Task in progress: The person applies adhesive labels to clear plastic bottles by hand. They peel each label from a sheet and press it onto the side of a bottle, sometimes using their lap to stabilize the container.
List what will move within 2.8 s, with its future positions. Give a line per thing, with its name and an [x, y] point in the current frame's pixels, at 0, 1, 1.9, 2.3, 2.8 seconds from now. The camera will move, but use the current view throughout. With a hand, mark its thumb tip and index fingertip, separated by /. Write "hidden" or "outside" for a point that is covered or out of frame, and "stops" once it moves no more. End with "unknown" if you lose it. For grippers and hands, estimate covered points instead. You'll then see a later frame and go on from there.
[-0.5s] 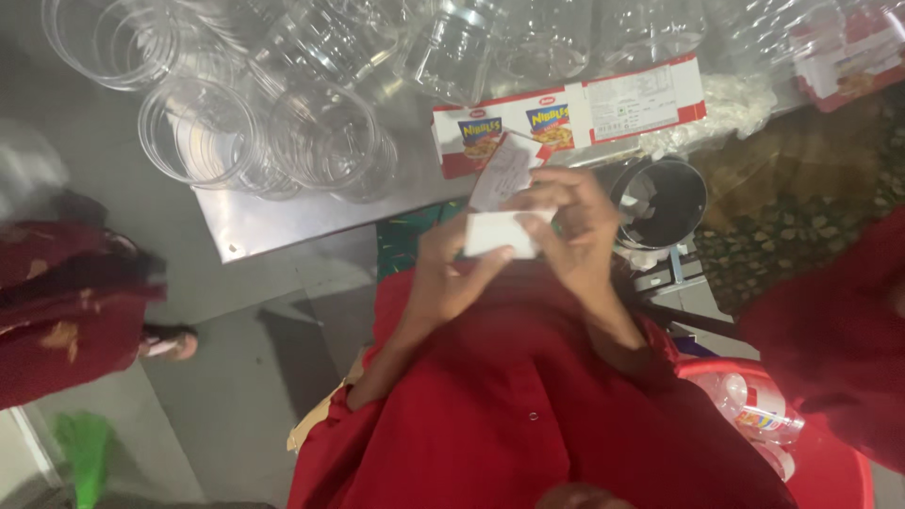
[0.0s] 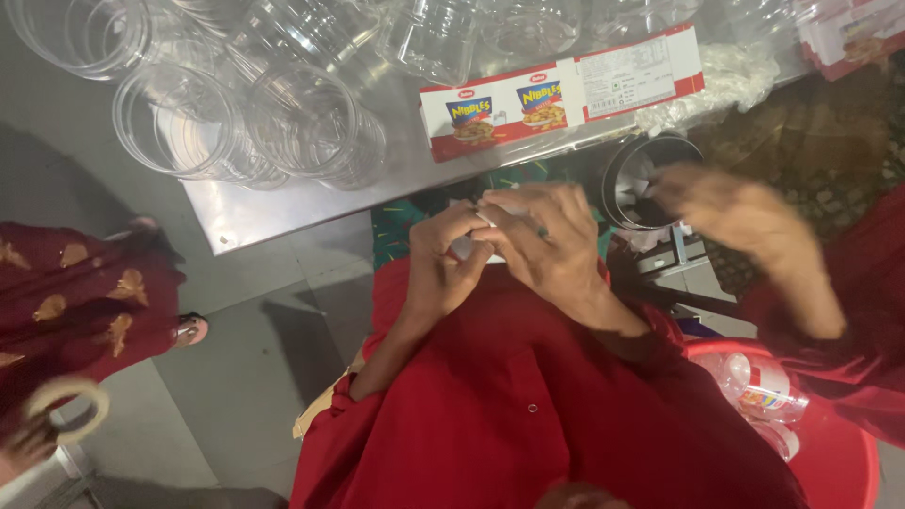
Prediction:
white-backed printed label strip: [481, 249] [440, 204] [504, 281] [512, 279] [534, 353]
left hand: [496, 236]/[491, 231] [414, 221]/[402, 203] [521, 242]/[520, 233] [518, 267]/[516, 242] [572, 278]/[590, 261]
right hand: [484, 233]/[489, 210] [525, 250]/[537, 218] [512, 232]/[528, 217] [709, 171]/[701, 168] [518, 268]/[524, 246]

